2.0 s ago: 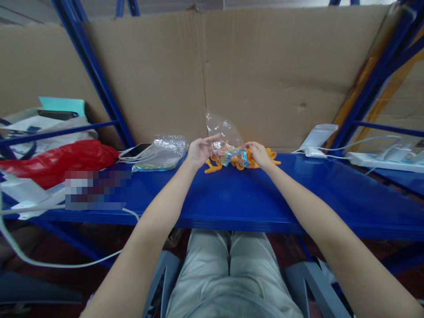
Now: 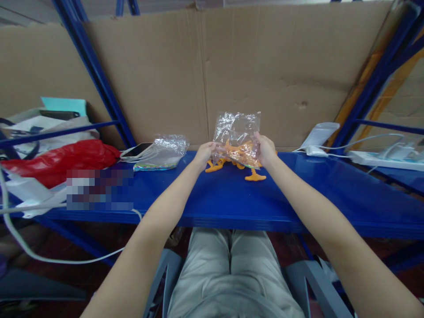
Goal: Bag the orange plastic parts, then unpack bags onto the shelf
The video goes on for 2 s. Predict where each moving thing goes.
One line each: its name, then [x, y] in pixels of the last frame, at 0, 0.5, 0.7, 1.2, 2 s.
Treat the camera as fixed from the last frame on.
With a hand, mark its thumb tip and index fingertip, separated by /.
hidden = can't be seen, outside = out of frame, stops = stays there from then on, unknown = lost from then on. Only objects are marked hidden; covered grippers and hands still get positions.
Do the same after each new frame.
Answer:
clear plastic bag: [237, 139] [234, 138] [229, 134] [235, 140] [250, 129]
left hand: [217, 142]/[221, 145] [211, 142]/[212, 146] [207, 136]/[207, 142] [209, 134]/[212, 141] [227, 144]/[225, 151]
right hand: [255, 127]/[253, 137] [249, 128]/[255, 136] [242, 131]/[249, 138] [255, 127]/[256, 138] [275, 120]/[271, 132]

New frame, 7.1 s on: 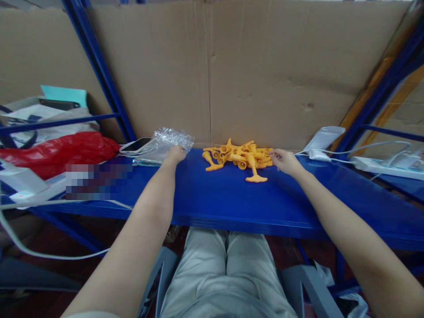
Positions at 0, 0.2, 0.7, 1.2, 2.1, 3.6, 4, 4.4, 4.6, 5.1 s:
left hand: [185, 153]/[185, 150] [198, 150]/[199, 151] [231, 157]/[232, 156] [244, 163]/[247, 154] [237, 160]/[239, 153] [236, 157]/[240, 149] stops
right hand: [271, 156]/[266, 156] [265, 160]/[261, 160] [258, 166]/[245, 161] [259, 164]/[253, 162] [251, 160]/[250, 154] [250, 164]/[249, 159] [255, 158]/[253, 151] [254, 158]/[250, 154] stops

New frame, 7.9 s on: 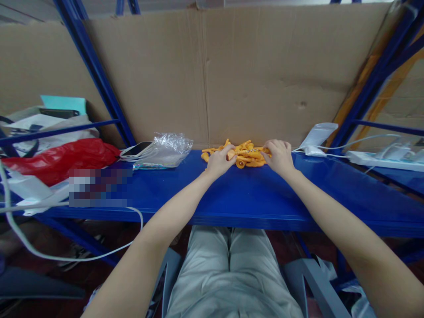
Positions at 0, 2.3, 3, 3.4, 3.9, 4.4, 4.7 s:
left hand: [234, 156]/[234, 149] [232, 155]/[232, 150] [233, 156]/[233, 150] [232, 155]/[233, 149] [231, 155]/[237, 149] [233, 155]/[240, 145] [233, 153]/[236, 138]

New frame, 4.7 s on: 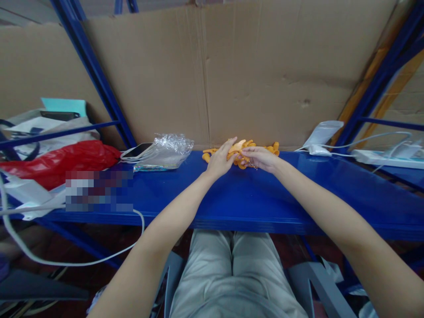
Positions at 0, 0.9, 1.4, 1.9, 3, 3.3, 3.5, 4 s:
orange T-shaped plastic part: [238, 147] [249, 146] [247, 148] [244, 152] [197, 143] [198, 152] stops
left hand: [235, 153]/[238, 138] [252, 164]/[249, 170] [256, 165]/[250, 169] [250, 159]/[246, 164] [200, 149]/[202, 150] [197, 153]/[200, 156] stops
right hand: [239, 153]/[240, 152] [250, 142]/[248, 141] [248, 147]/[247, 145] [244, 151]/[244, 150] [233, 162]/[229, 156] [232, 170]/[228, 160] stops

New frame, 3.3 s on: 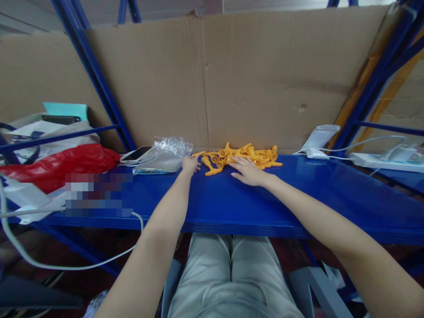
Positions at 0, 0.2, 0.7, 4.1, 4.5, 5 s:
orange T-shaped plastic part: hidden hidden hidden hidden [266, 152] [265, 140]
left hand: [196, 157]/[199, 159] [196, 158]/[200, 162] [195, 159]/[199, 160] [213, 156]/[215, 150] [219, 158]/[226, 151] [222, 155]/[228, 144]
right hand: [231, 173]/[226, 163] [230, 174]/[226, 164] [231, 176]/[225, 166] [264, 162]/[265, 156] [267, 158]/[265, 148] [262, 142]/[265, 137]

